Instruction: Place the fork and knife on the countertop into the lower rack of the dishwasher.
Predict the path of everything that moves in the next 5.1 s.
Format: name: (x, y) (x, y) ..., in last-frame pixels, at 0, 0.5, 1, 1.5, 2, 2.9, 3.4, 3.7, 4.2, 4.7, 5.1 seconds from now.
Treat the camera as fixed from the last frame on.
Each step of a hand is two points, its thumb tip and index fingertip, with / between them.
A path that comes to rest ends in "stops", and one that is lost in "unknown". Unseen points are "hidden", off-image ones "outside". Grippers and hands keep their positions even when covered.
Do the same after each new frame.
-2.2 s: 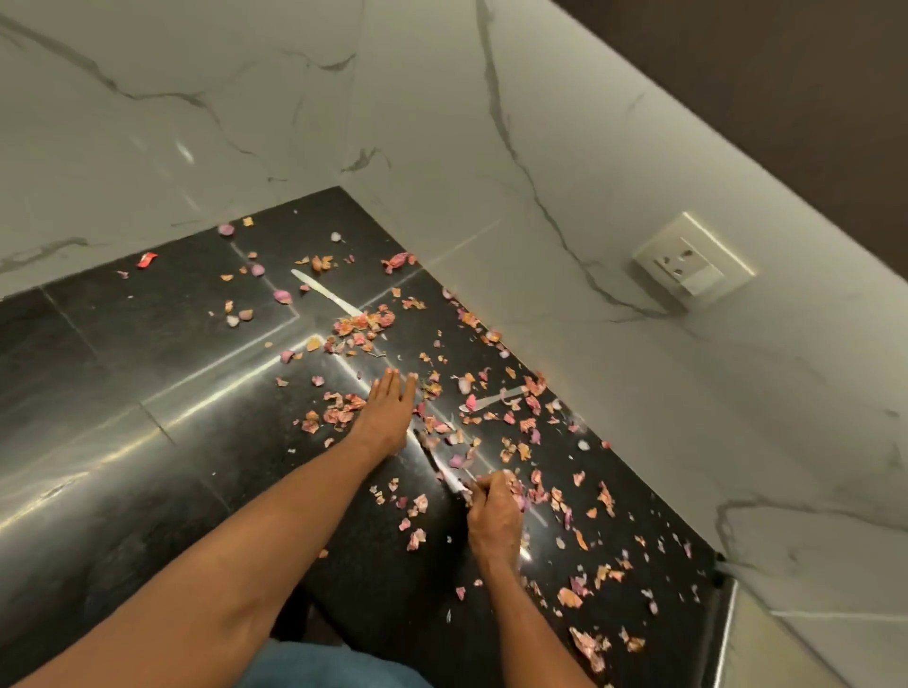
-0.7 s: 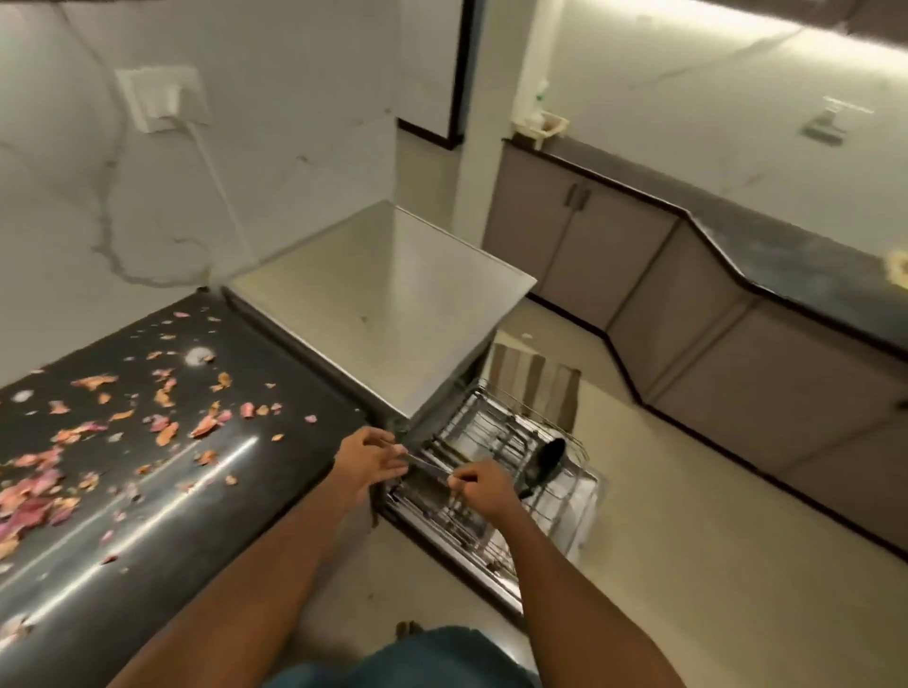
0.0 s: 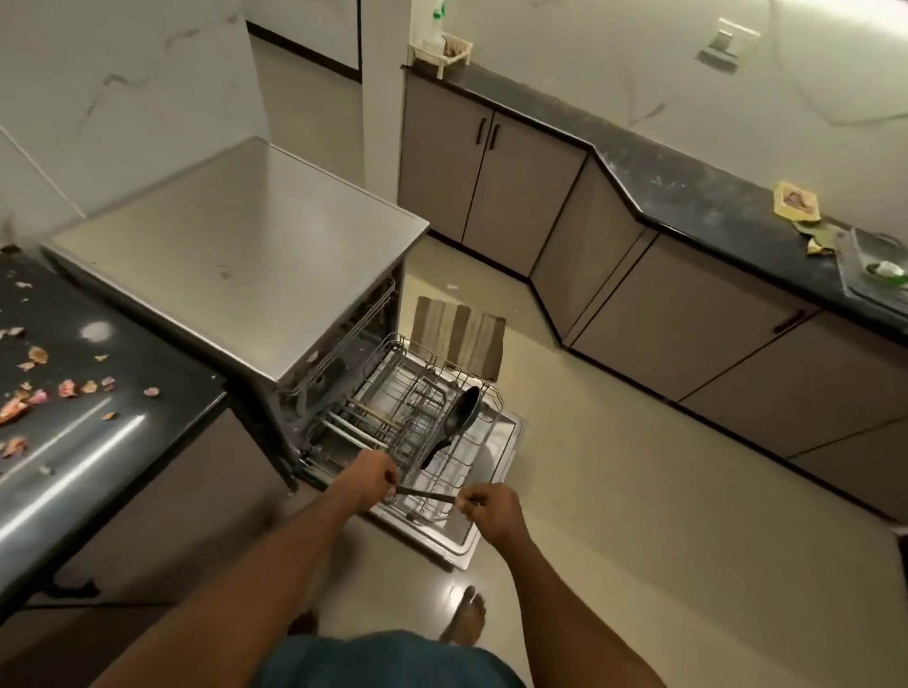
steel fork: (426, 495) (491, 465) (492, 405) (449, 408) (433, 403) (422, 400) stops
left hand: (388, 489)/(395, 486) (454, 470)/(459, 470) (457, 414)/(464, 414) (430, 449)/(434, 442) (420, 431)/(422, 427) (409, 429)/(411, 425) (411, 415)/(405, 416) (407, 419)/(409, 420) (406, 417)/(405, 418) (408, 419)/(408, 423) (408, 424)/(408, 423)
right hand: (461, 508)/(457, 510) (521, 467)/(519, 470) (524, 398)/(515, 398) (476, 397)/(465, 398) (450, 390)/(444, 388) (435, 387)/(434, 388) (432, 389)/(430, 387) (432, 384)/(431, 385) stops

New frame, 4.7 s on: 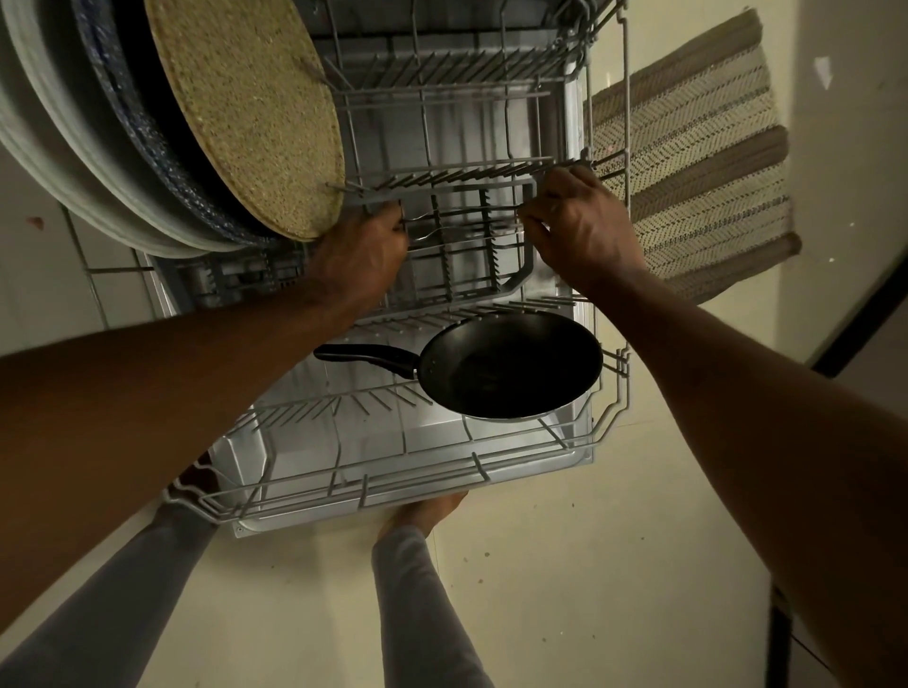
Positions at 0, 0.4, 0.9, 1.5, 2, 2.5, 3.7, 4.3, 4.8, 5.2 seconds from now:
steel fork: (460, 224) (460, 225) (459, 240) (462, 239) (475, 244) hidden hidden hidden hidden hidden
left hand: (385, 240)/(383, 245) (377, 248)/(382, 246) (374, 267)/(378, 259) (367, 264)/(373, 262) (300, 377)/(328, 356) unknown
right hand: (531, 213)/(535, 218) (523, 211)/(529, 225) (522, 240)/(524, 240) (526, 235)/(530, 239) (542, 317)/(542, 321) unknown

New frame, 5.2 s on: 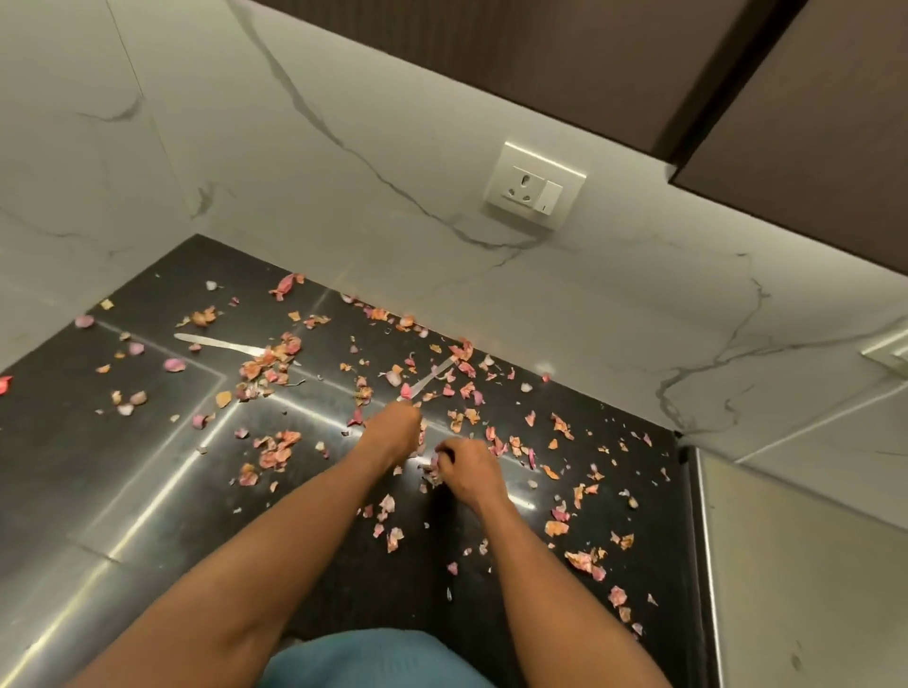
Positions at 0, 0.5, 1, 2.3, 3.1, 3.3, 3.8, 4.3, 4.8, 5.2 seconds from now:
steel fork: (430, 377) (430, 377) (431, 376) (444, 390) (435, 423) (442, 425) (440, 423) (434, 420) (411, 393) (458, 449)
left hand: (410, 429)/(412, 430) (408, 399)/(416, 390) (410, 398)/(401, 382) (417, 394)/(407, 377) (396, 415)/(405, 418) (398, 427)/(409, 421) (399, 430)/(418, 419) (401, 421)/(420, 411) (358, 388)/(371, 381) (411, 443)/(427, 445)
right hand: (444, 456)/(438, 464) (431, 444)/(426, 450) (442, 453)/(438, 458) (444, 440)/(442, 439) (476, 439)/(471, 428) (481, 436)/(480, 425) (429, 441)/(461, 431) (431, 432)/(439, 440) (454, 445)/(480, 410) (486, 473)/(483, 470)

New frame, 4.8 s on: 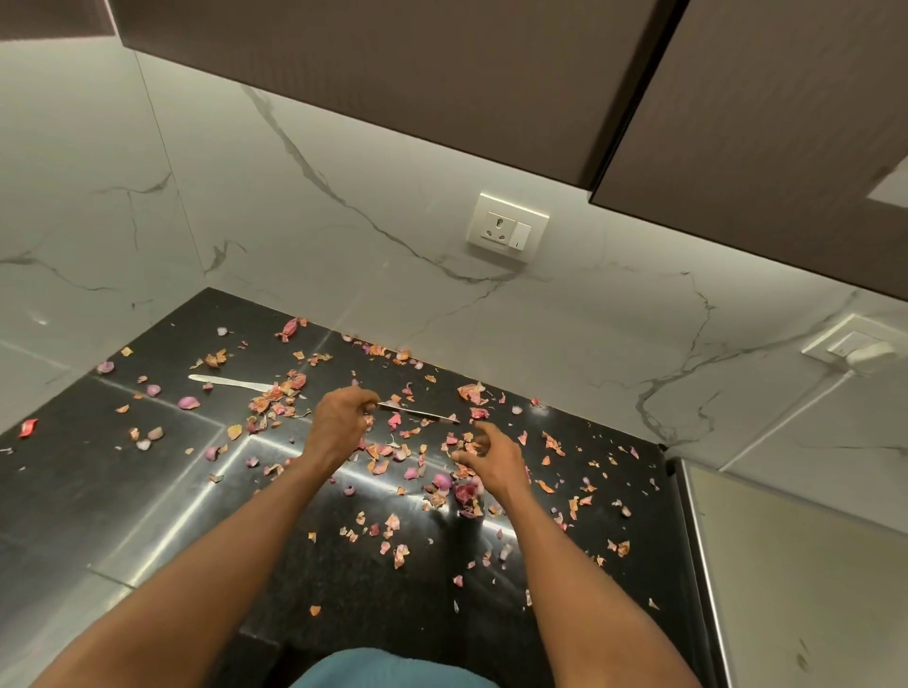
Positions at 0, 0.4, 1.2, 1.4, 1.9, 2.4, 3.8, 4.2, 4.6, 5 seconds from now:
steel fork: (410, 411) (458, 462) outside outside outside outside outside outside outside outside
left hand: (362, 407)/(374, 400) (413, 454)/(428, 456) outside outside outside outside outside outside outside outside
right hand: (452, 457)/(474, 426) (483, 480)/(480, 478) outside outside outside outside outside outside outside outside

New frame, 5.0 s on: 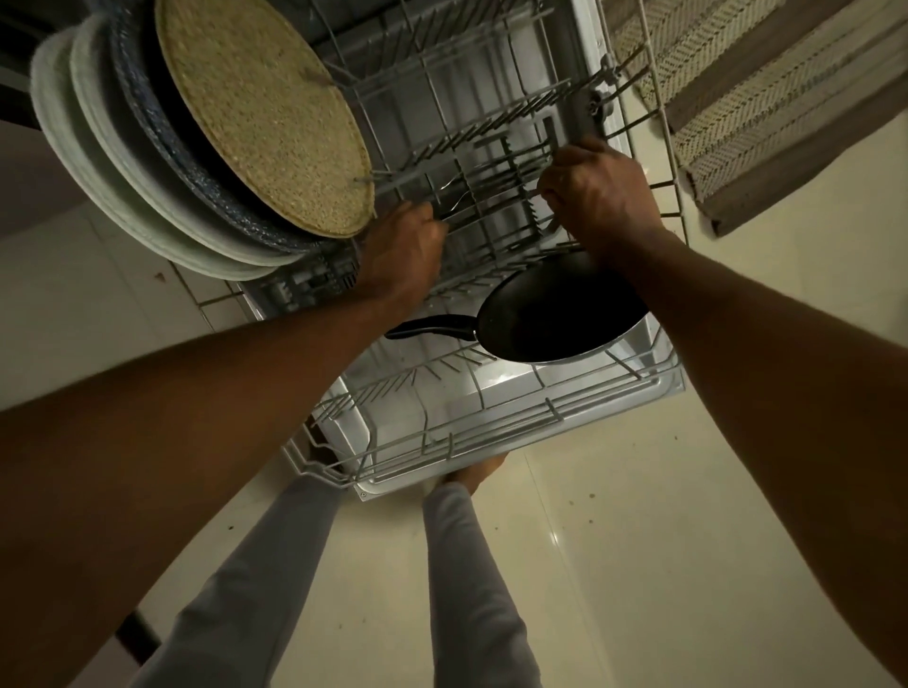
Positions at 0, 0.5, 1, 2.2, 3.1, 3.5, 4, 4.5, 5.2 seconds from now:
left hand: (421, 249)/(423, 251) (422, 237)/(424, 241) (393, 281)/(391, 282) unknown
right hand: (553, 190)/(549, 180) (553, 188)/(547, 177) (580, 252)/(577, 227) unknown

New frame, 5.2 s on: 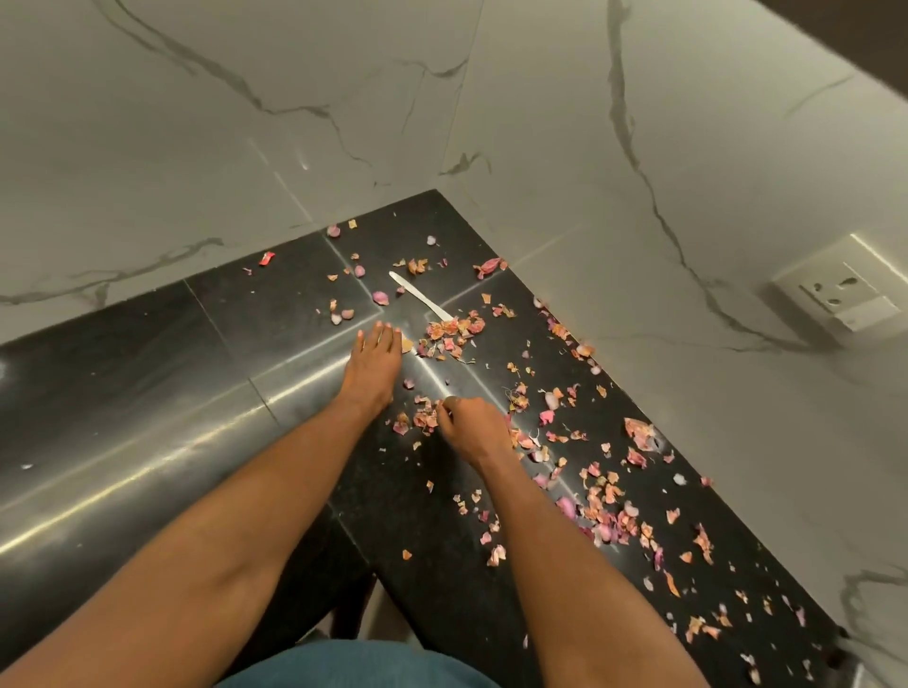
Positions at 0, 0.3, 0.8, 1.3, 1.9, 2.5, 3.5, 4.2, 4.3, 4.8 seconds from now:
steel table knife: (427, 302) (427, 302) (427, 302) (428, 299) (454, 355) (501, 447) outside outside outside outside
left hand: (380, 386)/(394, 327) (380, 402)/(385, 334) (380, 403)/(385, 332) (379, 406)/(384, 333) (386, 401)/(390, 339) (445, 432)/(464, 430) outside outside outside outside
right hand: (441, 405)/(448, 425) (442, 353)/(442, 366) (427, 312)/(443, 298) (438, 317)/(442, 320) (471, 374)/(474, 377) (509, 470)/(517, 465) outside outside outside outside

